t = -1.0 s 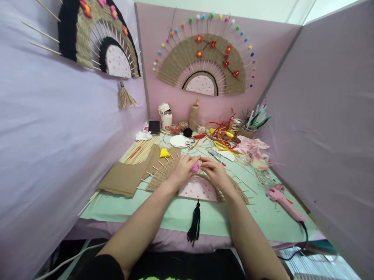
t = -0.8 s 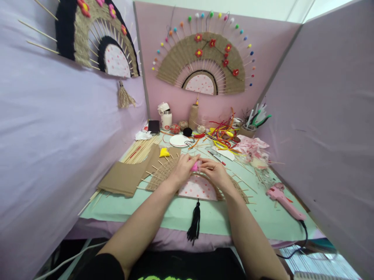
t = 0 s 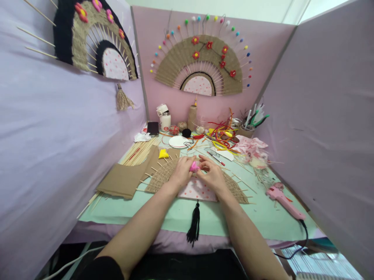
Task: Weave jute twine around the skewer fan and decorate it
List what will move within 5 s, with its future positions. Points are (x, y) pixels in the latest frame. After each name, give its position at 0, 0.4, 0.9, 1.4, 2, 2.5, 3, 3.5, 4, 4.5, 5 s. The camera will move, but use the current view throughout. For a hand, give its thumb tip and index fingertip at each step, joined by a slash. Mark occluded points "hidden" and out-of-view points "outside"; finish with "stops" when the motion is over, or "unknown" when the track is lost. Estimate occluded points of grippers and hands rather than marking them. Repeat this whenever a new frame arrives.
small pink clay piece: hidden hidden (208, 159) (197, 164) (198, 163) hidden hidden hidden hidden hidden (184, 157)
left hand: (193, 168)/(197, 156) (192, 169)/(196, 157) (198, 177)/(196, 160) (199, 164)/(199, 162) (199, 166)/(200, 163) (199, 166)/(200, 167) (196, 162)/(196, 164) (191, 163)/(191, 161) (189, 167)/(190, 164) (188, 161)/(189, 157) (183, 155)/(186, 155)
right hand: (198, 170)/(198, 170) (198, 170)/(196, 170) (208, 160)/(205, 162) (200, 166)/(196, 162) (201, 166)/(195, 159) (200, 168)/(195, 167) (213, 160)/(211, 159) (204, 165)/(205, 167) (201, 168)/(199, 169) (202, 170)/(196, 168) (206, 168)/(201, 166)

